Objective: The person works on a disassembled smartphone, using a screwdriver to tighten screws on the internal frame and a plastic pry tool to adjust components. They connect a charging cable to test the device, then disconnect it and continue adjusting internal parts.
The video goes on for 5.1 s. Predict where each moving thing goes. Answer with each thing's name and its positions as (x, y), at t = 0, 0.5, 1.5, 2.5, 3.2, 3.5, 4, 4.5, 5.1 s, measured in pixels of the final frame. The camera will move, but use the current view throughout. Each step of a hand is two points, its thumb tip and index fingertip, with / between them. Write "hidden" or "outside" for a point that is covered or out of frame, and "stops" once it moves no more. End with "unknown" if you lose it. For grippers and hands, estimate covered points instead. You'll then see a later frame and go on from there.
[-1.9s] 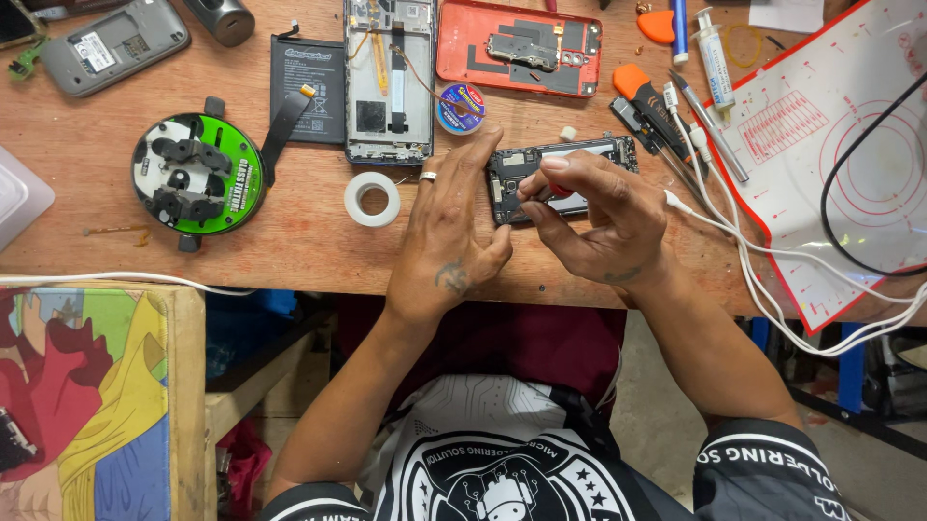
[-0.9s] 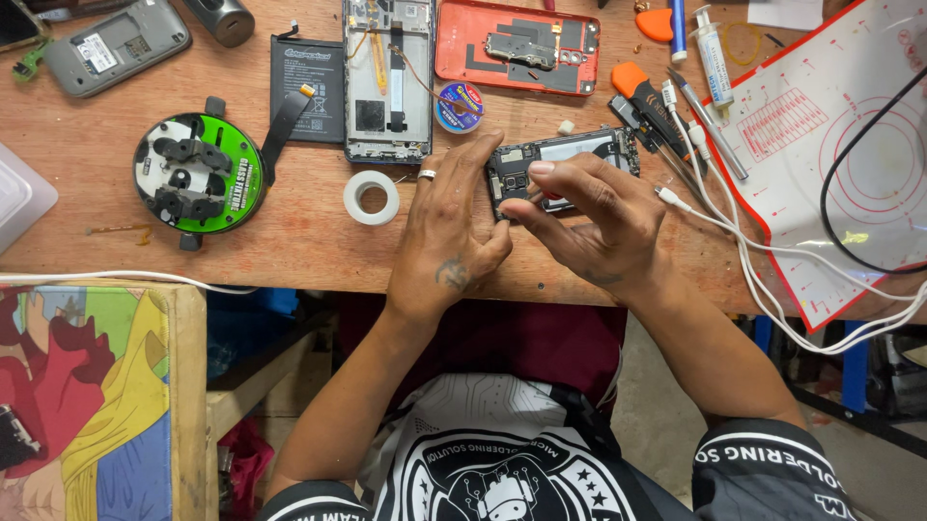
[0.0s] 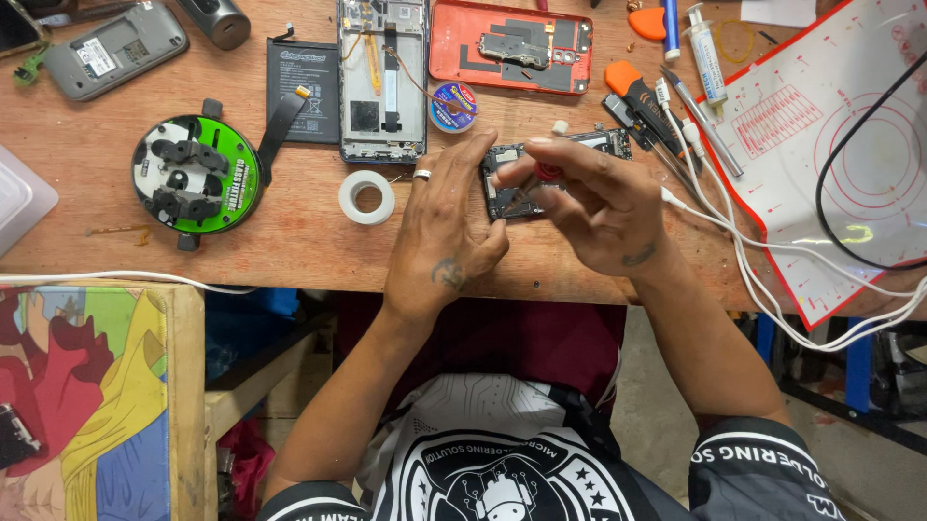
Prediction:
red-capped precision screwdriver: (539, 178) (544, 203) (530, 169) (569, 179) (560, 199) (563, 202) (574, 195) (564, 201) (575, 190)
right hand: (539, 197)/(535, 151) (522, 212)/(525, 172) (505, 211)/(525, 133) (543, 212)/(569, 152) (546, 232)/(568, 178) (554, 235)/(577, 191) (577, 205)/(578, 165) (566, 206)/(588, 167) (559, 216)/(588, 158)

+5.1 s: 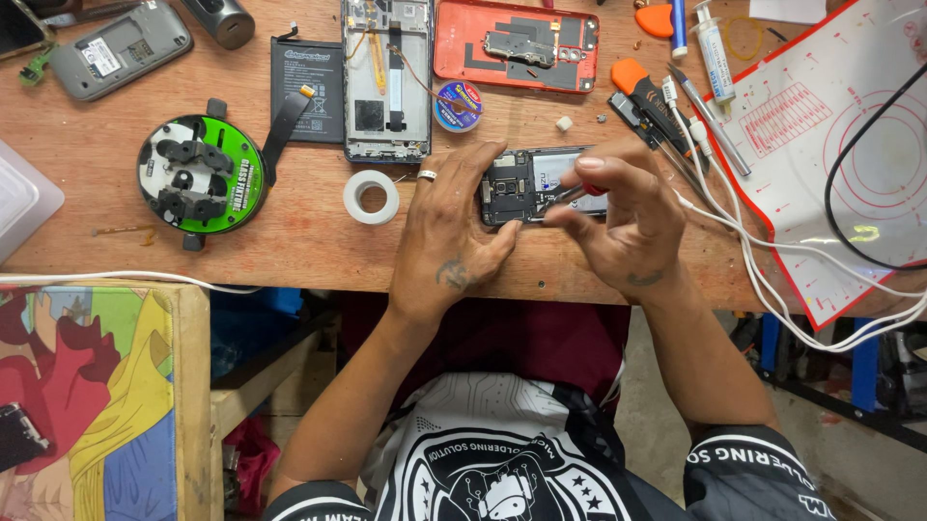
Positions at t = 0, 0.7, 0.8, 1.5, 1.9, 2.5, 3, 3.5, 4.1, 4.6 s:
red-capped precision screwdriver: (577, 191) (623, 151) (591, 152) (529, 159) (527, 150) (524, 147) (526, 149) (529, 154) stops
left hand: (513, 229)/(497, 141) (516, 236)/(489, 131) (517, 237)/(490, 131) (503, 233)/(486, 124) (503, 233)/(488, 125) (504, 235)/(495, 132) (506, 232)/(495, 143) (505, 234)/(494, 144) (508, 239)/(490, 140) (507, 238)/(489, 138)
right hand: (561, 217)/(590, 159) (613, 162)/(618, 120) (593, 161)/(586, 133) (528, 234)/(518, 152) (527, 232)/(528, 151) (526, 231)/(532, 153) (518, 233)/(519, 154) (524, 234)/(507, 148) (516, 246)/(523, 155) (518, 241)/(519, 147)

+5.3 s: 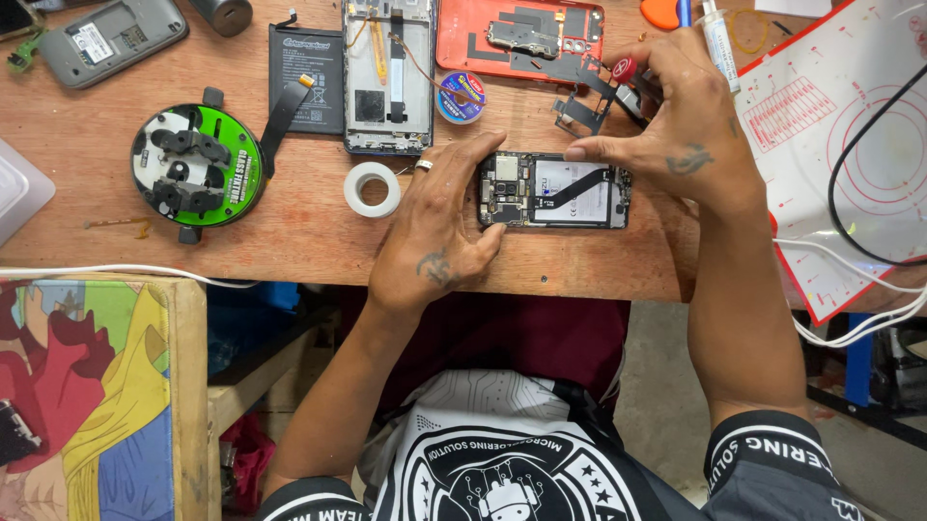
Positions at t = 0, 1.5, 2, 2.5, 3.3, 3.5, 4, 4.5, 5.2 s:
opened black smartphone: (555, 191) (547, 196) (553, 192) (557, 184) (523, 171) (521, 171) (520, 173) (515, 168) (524, 184)
red-capped precision screwdriver: (624, 71) (543, 134) (600, 163) (631, 157) (620, 149) (594, 140) (576, 24) (614, 142) (615, 117)
black motherboard cover plate: (585, 104) (519, 29) stops
left hand: (498, 232)/(498, 132) (502, 238)/(494, 141) (511, 238)/(495, 143) (521, 228)/(510, 131) (535, 195)/(533, 191) (533, 196)/(532, 191) (527, 195)/(527, 193) (520, 190)/(519, 182) (514, 195)/(528, 181)
right hand: (566, 156)/(615, 71) (535, 142)/(551, 129) (581, 238)/(589, 146) (586, 234)/(614, 153) (562, 174)/(574, 134) (557, 153)/(563, 146) (570, 26)/(565, 12) (605, 153)/(611, 126) (580, 252)/(581, 185)

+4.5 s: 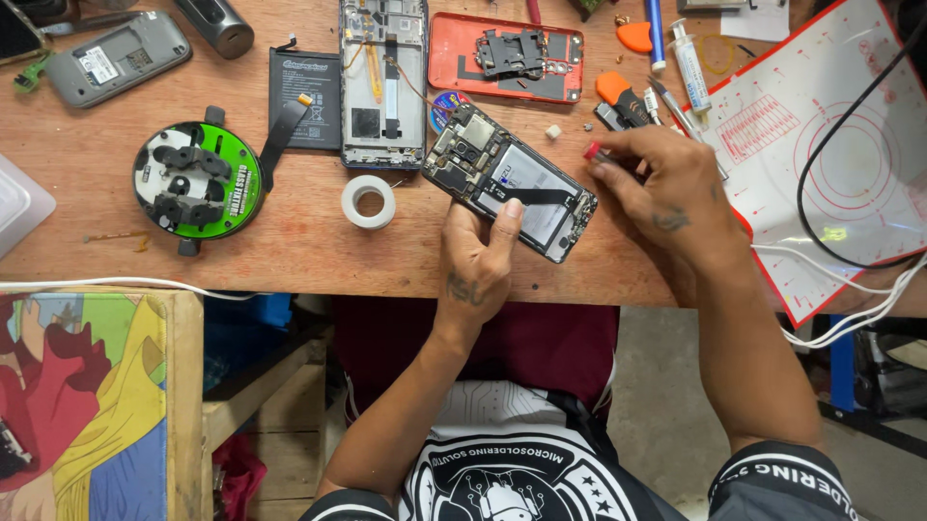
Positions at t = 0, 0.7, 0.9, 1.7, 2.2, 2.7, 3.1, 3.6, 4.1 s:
opened black smartphone: (510, 182) (519, 197) (523, 210) (540, 236) (546, 244) (544, 245) (545, 246) (549, 246) (539, 225)
red-capped precision screwdriver: (604, 155) (613, 135) stops
left hand: (515, 203)/(514, 196) (510, 207)/(523, 194) (520, 205)/(533, 199) (543, 238)/(546, 208) (550, 248)/(551, 230) (553, 246)/(552, 221) (563, 243)/(555, 221) (555, 240)/(556, 227) (528, 208)/(548, 205)
right hand: (595, 167)/(600, 142) (574, 262)/(573, 198) (563, 283)/(564, 219) (594, 216)/(574, 248) (595, 214)/(557, 236) (603, 262)/(564, 248) (561, 326)/(558, 269) (718, 153)/(581, 201) (567, 233)/(582, 171)

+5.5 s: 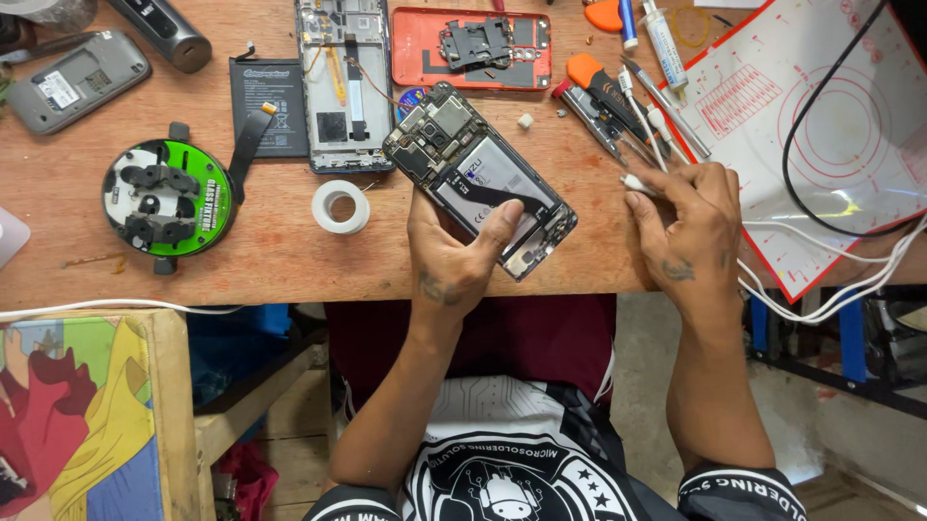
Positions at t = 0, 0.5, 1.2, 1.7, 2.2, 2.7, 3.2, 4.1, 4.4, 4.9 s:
opened black smartphone: (481, 179) (507, 172) (501, 173) (494, 177) (492, 187) (496, 191) (503, 186) (493, 193) (510, 191) (527, 160)
white charging cable: (753, 223) (759, 282) (740, 282) (752, 272) (802, 282) (856, 335) (849, 365) (840, 356) (847, 368) (754, 321)
left hand: (515, 206)/(486, 173) (555, 200)/(513, 170) (571, 225)/(545, 187) (568, 225)/(558, 208) (570, 226)/(563, 214) (566, 227)/(559, 223) (573, 224)/(567, 224) (563, 230)/(561, 226) (555, 232)/(561, 208) (512, 205)/(499, 182)
right hand: (632, 200)/(643, 168) (600, 246)/(617, 232) (584, 252)/(599, 237) (579, 249)/(593, 233) (578, 248)/(596, 236) (581, 258)/(592, 240) (586, 249)/(599, 235) (569, 266)/(587, 218) (566, 245)/(589, 211) (571, 221)/(574, 206)

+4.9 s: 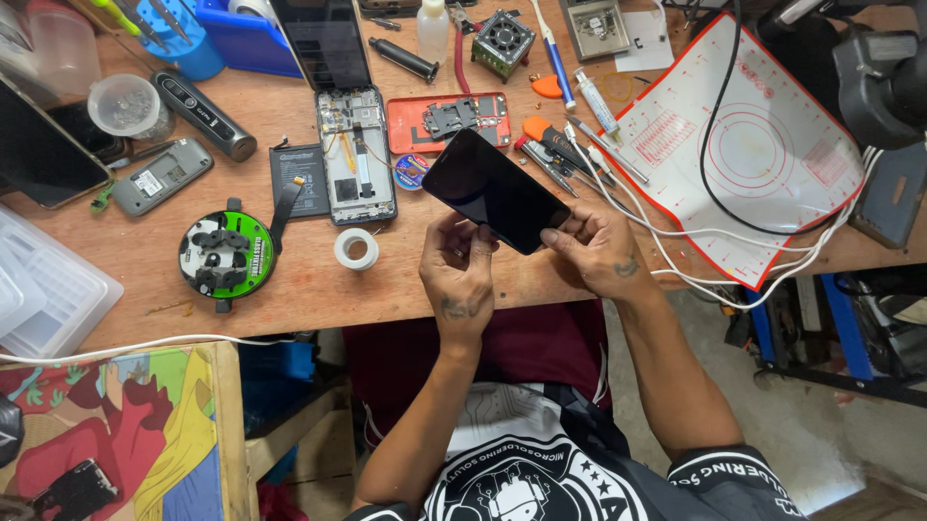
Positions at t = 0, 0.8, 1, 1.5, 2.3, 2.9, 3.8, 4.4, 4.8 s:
left hand: (486, 226)/(474, 209) (487, 230)/(476, 212) (486, 230)/(473, 211) (512, 228)/(466, 199) (540, 229)/(459, 188) (537, 229)/(459, 189) (491, 224)/(474, 206) (490, 226)/(474, 209) (508, 228)/(480, 196)

